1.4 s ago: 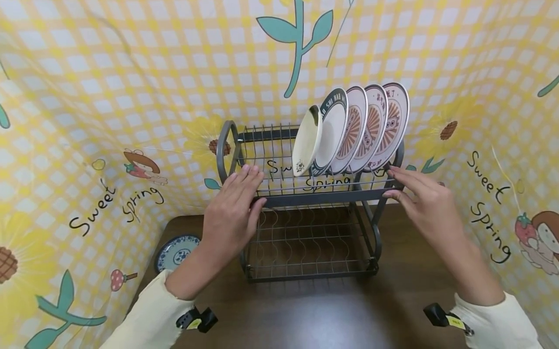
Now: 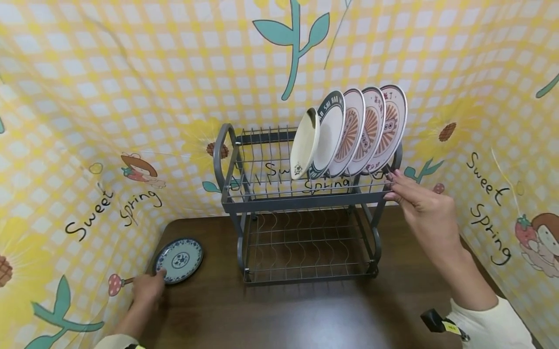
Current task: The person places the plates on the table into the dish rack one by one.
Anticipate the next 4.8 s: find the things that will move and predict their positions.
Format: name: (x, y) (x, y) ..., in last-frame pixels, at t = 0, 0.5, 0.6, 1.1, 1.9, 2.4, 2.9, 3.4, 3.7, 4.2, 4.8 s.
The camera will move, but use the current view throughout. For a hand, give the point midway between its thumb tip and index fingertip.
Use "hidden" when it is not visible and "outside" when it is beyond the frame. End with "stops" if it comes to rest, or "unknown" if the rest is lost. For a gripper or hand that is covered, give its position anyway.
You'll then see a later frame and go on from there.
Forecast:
blue floral patterned plate: (179, 261) (180, 260) (179, 260) (177, 257) (169, 237) (172, 228) (187, 220) (214, 211) (231, 208) (264, 212) (295, 221)
left hand: (147, 272) (155, 276) (154, 279) (153, 272) (143, 248) (142, 234) (153, 228) (176, 221) (192, 217) (222, 219) (252, 225)
right hand: (376, 188) (376, 188) (376, 188) (375, 188) (376, 188) (375, 189) (375, 188) (376, 190) (381, 185) (374, 181) (320, 217)

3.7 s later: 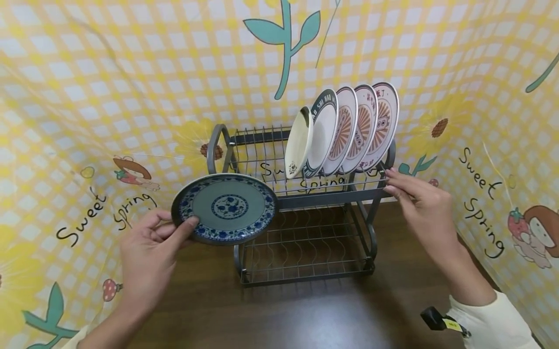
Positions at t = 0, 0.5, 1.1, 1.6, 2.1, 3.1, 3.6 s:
blue floral patterned plate: (225, 208) (260, 212) (291, 221) (301, 216) (313, 176) (278, 115) (280, 131)
left hand: (186, 219) (217, 220) (247, 225) (246, 211) (236, 193) stops
right hand: (375, 182) (368, 179) (315, 216) (327, 214) (341, 189) (288, 122) (274, 120)

